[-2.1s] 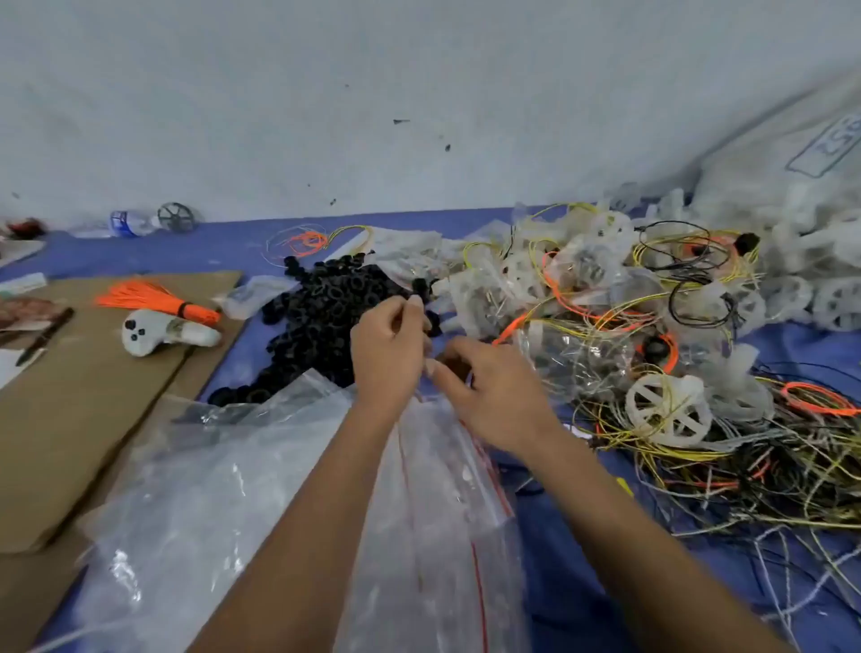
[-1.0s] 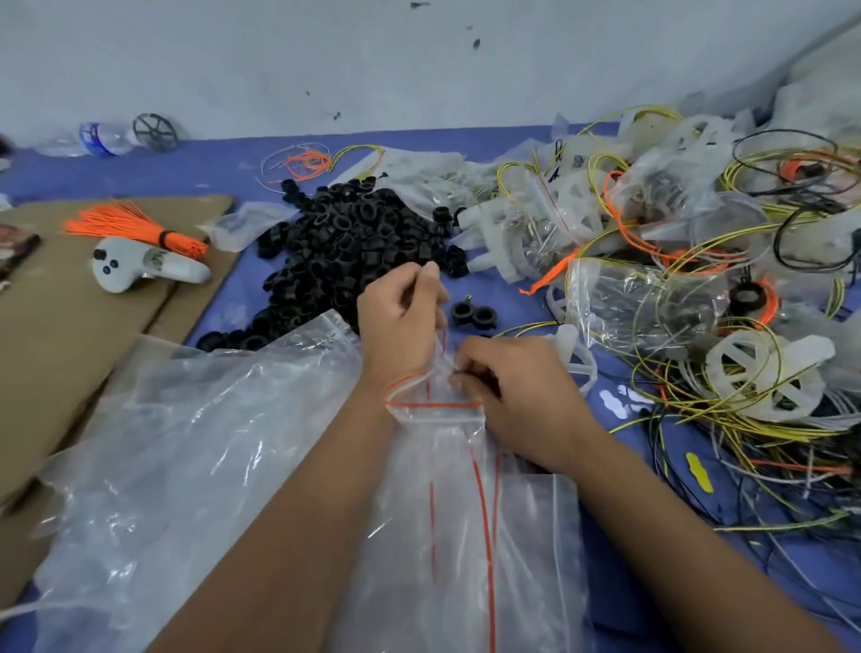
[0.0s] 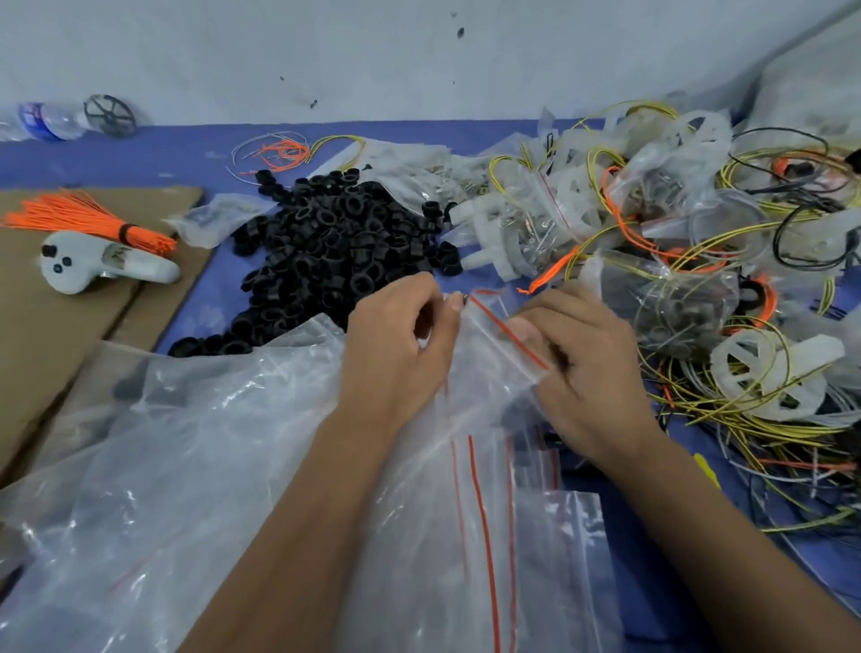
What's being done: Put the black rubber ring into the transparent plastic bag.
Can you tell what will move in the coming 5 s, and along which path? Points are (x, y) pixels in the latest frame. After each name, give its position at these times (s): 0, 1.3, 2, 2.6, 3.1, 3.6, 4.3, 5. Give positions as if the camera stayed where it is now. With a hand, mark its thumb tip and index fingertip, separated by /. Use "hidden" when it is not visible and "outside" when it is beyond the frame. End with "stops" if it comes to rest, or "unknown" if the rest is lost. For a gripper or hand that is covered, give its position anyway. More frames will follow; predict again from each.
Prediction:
transparent zip bag with red seal: (377, 397) (385, 404) (380, 390) (371, 392) (350, 347) (370, 338) (395, 357) (397, 371)
pair of black rubber rings: hidden hidden (489, 310) hidden hidden (425, 299) (379, 379) hidden
white spoked plastic wheel: (638, 359) (638, 359) (638, 359) (638, 359) (638, 359) (638, 359) (597, 366) (521, 330)
left hand: (448, 292)/(428, 327) (520, 322)/(442, 350) (442, 330)/(424, 355) (473, 279)/(450, 333) (447, 266)/(441, 316) (440, 241)/(444, 295) (518, 313)/(477, 341) (460, 266)/(448, 311)
right hand: (510, 314)/(509, 346) (518, 358)/(473, 364) (509, 319)/(496, 300) (460, 342)/(497, 371) (482, 351)/(442, 349) (441, 365)/(441, 378) (592, 333)/(595, 330) (546, 311)/(543, 326)

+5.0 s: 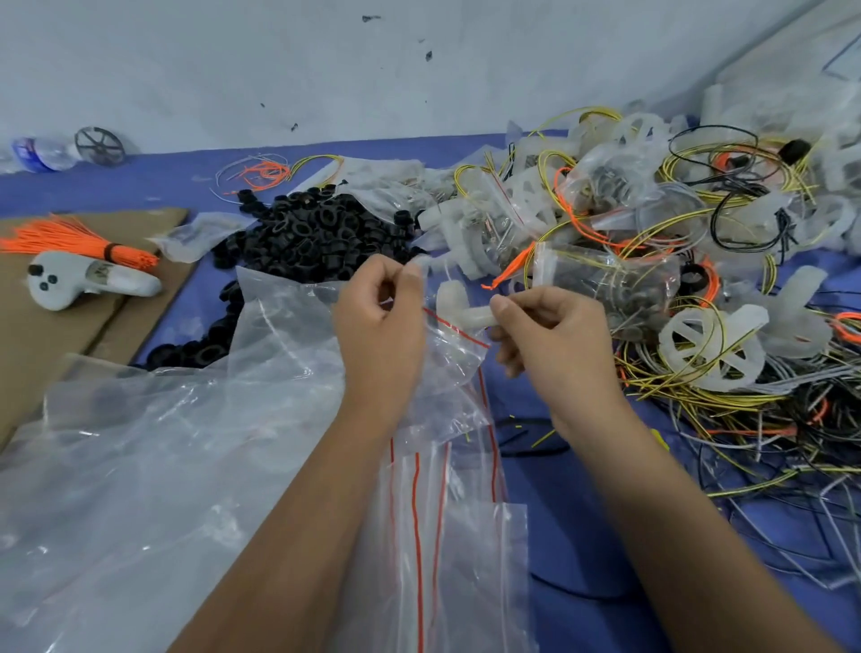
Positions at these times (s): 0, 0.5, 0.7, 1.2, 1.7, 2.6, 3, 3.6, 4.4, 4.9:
transparent zip bag with red seal: (350, 357) (342, 313) (371, 292) (366, 331) (396, 344) (405, 360) (394, 359) (391, 353) (397, 349) (380, 353)
white spoked plastic wheel: (460, 312) (437, 323) (411, 328) (333, 340) (381, 341) (413, 348) (391, 353) (368, 362) (354, 369) (343, 373)
white slotted plastic wheel with stem: (710, 349) (710, 349) (710, 349) (710, 349) (744, 330) (809, 293) (535, 231) (464, 266) (367, 314) (373, 332)
left hand: (413, 262)/(405, 305) (467, 278)/(460, 297) (493, 300)/(484, 315) (488, 292)/(478, 311) (481, 302)/(473, 330) (475, 320)/(475, 344) (441, 295)/(451, 318) (495, 283)/(488, 313) (504, 292)/(498, 323) (487, 288)/(484, 317)
right hand: (499, 302)/(497, 316) (479, 302)/(476, 339) (472, 320)/(465, 319) (446, 330)/(425, 327) (661, 227)/(643, 227) (827, 176)/(827, 175) (579, 227)/(567, 233) (493, 310)/(489, 314) (456, 315)/(453, 349) (458, 351)/(430, 356)

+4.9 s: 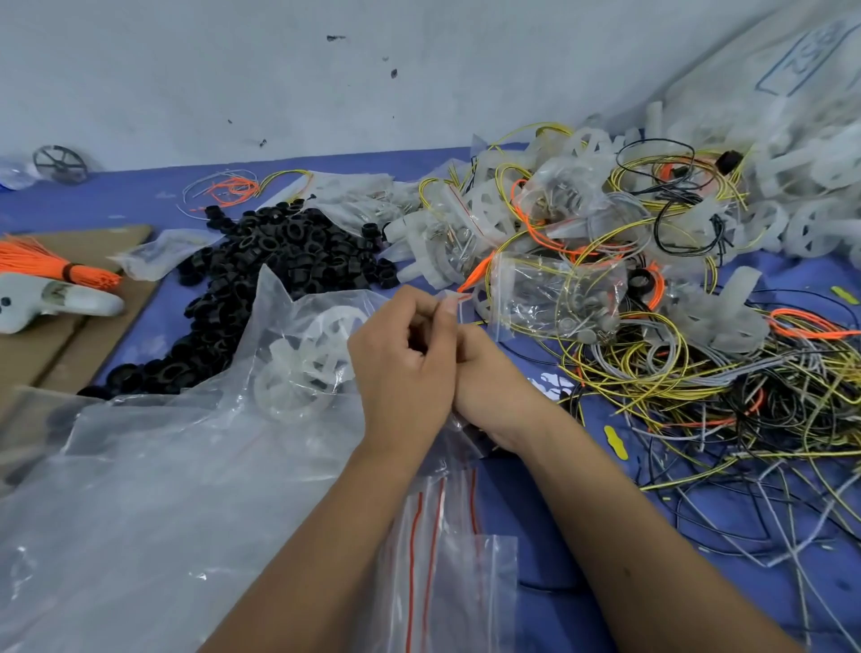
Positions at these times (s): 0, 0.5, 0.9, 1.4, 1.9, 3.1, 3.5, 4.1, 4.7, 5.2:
transparent zip bag with red seal: (343, 364) (354, 369) (354, 370) (355, 372) (357, 374) (337, 375) (333, 376) (325, 378) (340, 369) (332, 371)
white slotted plastic wheel with stem: (332, 343) (331, 326) (338, 325) (340, 325) (339, 326) (303, 326) (301, 329) (284, 332) (297, 333) (298, 333)
coil of yellow wire: (639, 350) (639, 350) (619, 338) (593, 323) (566, 308) (481, 259) (450, 303) (473, 300) (476, 316) (429, 329)
small clear bag of metal hardware: (558, 298) (558, 298) (558, 298) (558, 298) (561, 294) (468, 360) stops
left hand: (444, 297)/(442, 325) (434, 311)/(432, 338) (443, 314)/(439, 342) (444, 315)/(439, 344) (444, 315)/(439, 344) (421, 335)/(406, 331) (402, 327)/(403, 331) (392, 277)/(385, 274) (434, 295)/(448, 331) (390, 282)/(421, 308)
right hand: (421, 359)/(393, 365) (528, 303)/(516, 306) (619, 347)/(624, 337) (598, 422)/(613, 377) (590, 296)/(598, 297) (512, 271)/(505, 270) (472, 304)/(468, 309) (509, 277)/(508, 287) (509, 285)/(501, 283) (420, 333)/(402, 296)

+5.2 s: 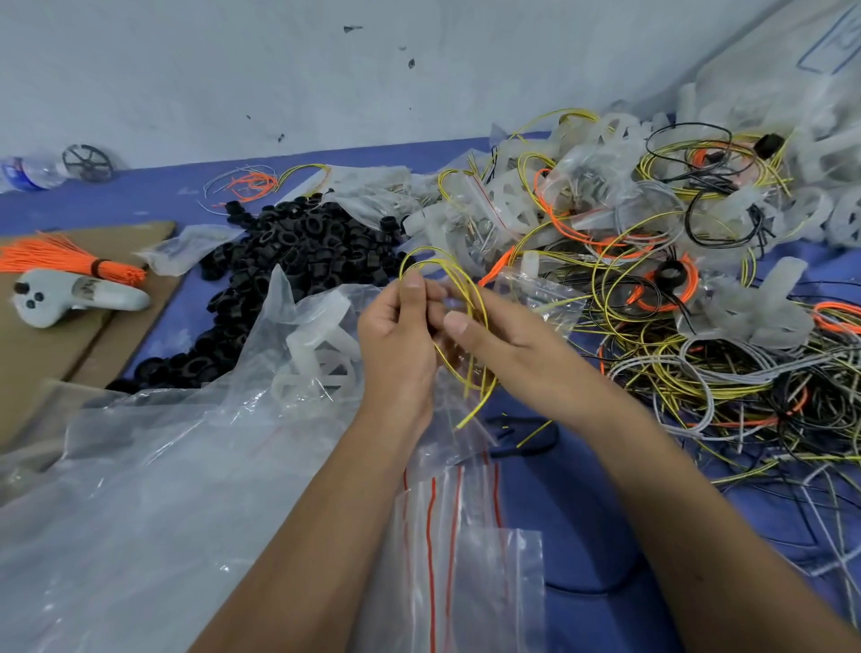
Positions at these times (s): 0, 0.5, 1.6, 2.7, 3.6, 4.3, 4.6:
transparent zip bag with red seal: (352, 366) (351, 367) (362, 358) (372, 341) (371, 352) (355, 342) (332, 353)
white spoked plastic wheel: (312, 381) (311, 381) (319, 379) (317, 377) (317, 371) (306, 369) (261, 386)
white slotted plastic wheel with stem: (319, 327) (320, 327) (332, 327) hidden (318, 316) (287, 313) (249, 332)
coil of yellow wire: (451, 323) (483, 277) (507, 358) (438, 299) hidden (353, 308) (325, 324)
left hand: (410, 275)/(442, 302) (420, 269)/(428, 302) (480, 302)/(482, 305) (378, 258)/(390, 279) (403, 281)/(405, 312) (444, 283)/(442, 316) (437, 271)/(435, 299)
right hand: (441, 327)/(423, 289) (500, 302)/(495, 320) (480, 363)/(463, 367) (412, 307)/(403, 315) (476, 336)/(482, 339) (430, 285)/(444, 291) (384, 306)/(379, 338)

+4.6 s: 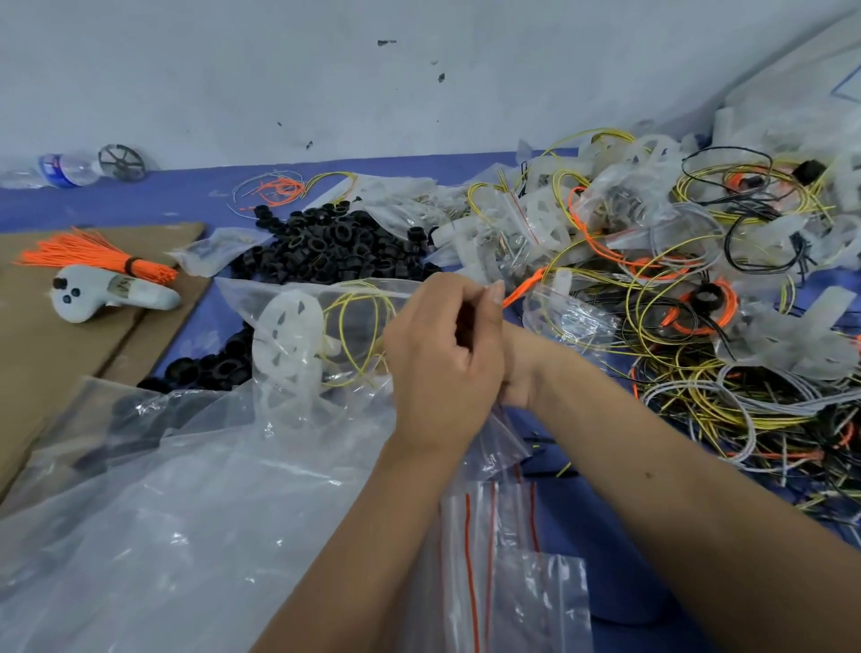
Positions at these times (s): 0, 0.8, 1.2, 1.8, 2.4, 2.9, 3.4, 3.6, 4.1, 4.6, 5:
transparent zip bag with red seal: (370, 364) (385, 360) (390, 360) (383, 361) (411, 361) (404, 359) (400, 360) (413, 357) (433, 366) (427, 362) (427, 360)
white spoked plastic wheel: (299, 393) (329, 382) (334, 382) (334, 382) (347, 377) (339, 378) (340, 367) (359, 371) (383, 377) stops
white slotted plastic wheel with stem: (289, 339) (327, 321) (333, 318) (332, 320) (354, 323) (340, 320) (348, 319) (368, 320) (391, 324) stops
coil of yellow wire: (363, 334) (387, 333) (391, 333) (386, 334) (402, 348) (389, 343) (389, 345) (409, 341) (435, 351) stops
small coil of orange cord: (523, 287) (523, 287) (521, 295) (526, 268) (461, 322) (409, 363) hidden hidden hidden hidden hidden
coil of black wire: hidden hidden hidden hidden (711, 306) (711, 306) (711, 306) (711, 306) (728, 286) (747, 265) (763, 247)
left hand: (478, 286)/(474, 314) (483, 296)/(484, 325) (456, 308)/(457, 340) (445, 323)/(452, 333) (519, 320)/(520, 322) (501, 312)/(500, 318) (477, 303)/(487, 314) (496, 306)/(507, 317) (535, 352)/(530, 353) (529, 347)/(525, 349) (526, 345)/(523, 344)
right hand: (422, 318)/(419, 351) (499, 346)/(497, 359) (549, 289)/(518, 276) (531, 256)/(537, 254) (492, 344)/(480, 364) (463, 373)/(445, 342) (488, 373)/(476, 383) (553, 320)/(520, 315) (661, 319)/(681, 306) (681, 282)/(683, 281) (783, 210)/(774, 203)

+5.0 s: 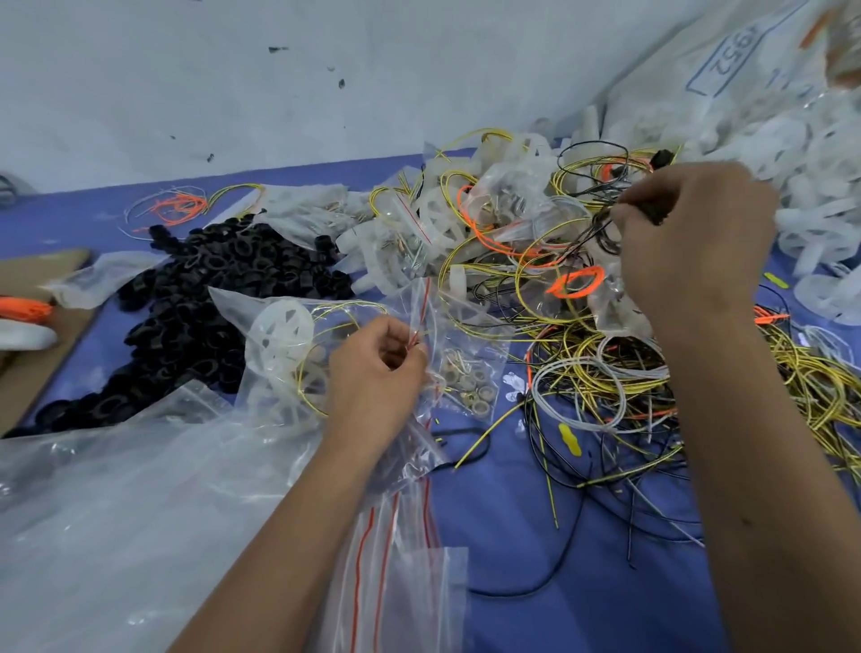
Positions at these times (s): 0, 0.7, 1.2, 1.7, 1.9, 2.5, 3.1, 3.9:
transparent zip bag with red seal: (330, 370) (311, 375) (307, 379) (320, 361) (320, 361) (290, 387) (275, 388) (319, 381)
white spoked plastic wheel: (280, 390) (260, 397) (251, 398) (259, 385) (252, 393) (227, 419) (204, 423) (229, 409)
white slotted plastic wheel with stem: (281, 337) (258, 342) (251, 342) (263, 335) (263, 335) (218, 354) (201, 361) (240, 353)
coil of yellow wire: (330, 358) (308, 361) (300, 358) (305, 344) (305, 344) (268, 364) (247, 370) (278, 379)
small coil of orange cord: hidden hidden hidden (344, 349) (332, 355) (293, 375) (298, 380) (306, 389)
coil of black wire: (608, 232) (475, 266) (472, 285) (483, 293) (497, 296) (521, 258) (412, 320) (311, 370)
left hand: (422, 343)/(420, 343) (387, 339)/(388, 330) (395, 318)/(395, 301) (461, 299)/(471, 325) (461, 289)/(470, 299) (383, 350)/(357, 356) (364, 307)/(367, 323) (416, 328)/(421, 315)
right hand: (618, 198)/(614, 192) (479, 247)/(473, 242) (483, 265)/(476, 267) (496, 258)/(490, 270) (518, 257)/(511, 270) (552, 241)/(542, 237) (410, 309)/(410, 314) (380, 351)/(364, 359)

